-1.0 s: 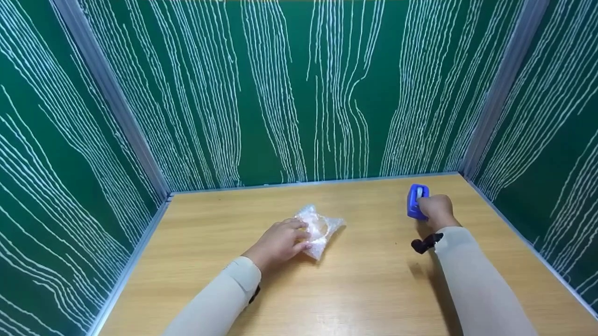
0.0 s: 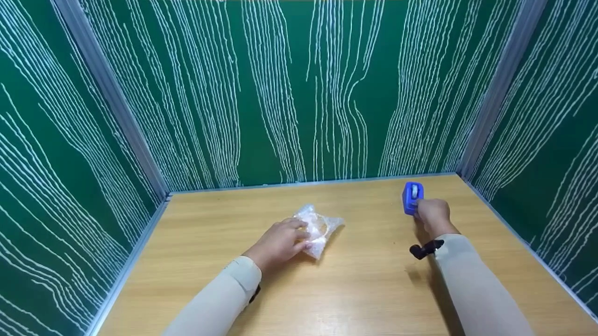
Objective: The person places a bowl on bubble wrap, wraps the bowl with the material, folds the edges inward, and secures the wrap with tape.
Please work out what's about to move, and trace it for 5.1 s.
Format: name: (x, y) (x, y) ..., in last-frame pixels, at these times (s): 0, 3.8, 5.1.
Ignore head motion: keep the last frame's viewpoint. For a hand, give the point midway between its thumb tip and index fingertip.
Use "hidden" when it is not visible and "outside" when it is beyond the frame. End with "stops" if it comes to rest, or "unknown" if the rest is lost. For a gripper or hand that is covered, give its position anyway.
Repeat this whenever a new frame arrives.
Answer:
right hand: (434, 202) (434, 214) (345, 221)

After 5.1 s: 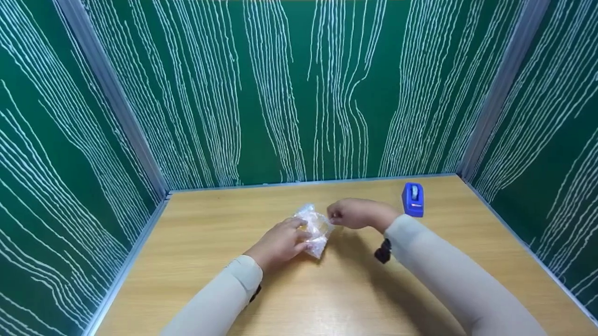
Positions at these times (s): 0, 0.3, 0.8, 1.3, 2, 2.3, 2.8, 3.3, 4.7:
left hand: (323, 239) (324, 239) (323, 240) (323, 240) (323, 239) (325, 239) (325, 240) (325, 239) (301, 217)
right hand: (345, 221) (333, 223) (326, 224) (327, 226) (331, 223) (333, 220) (333, 215) (335, 218) (344, 207)

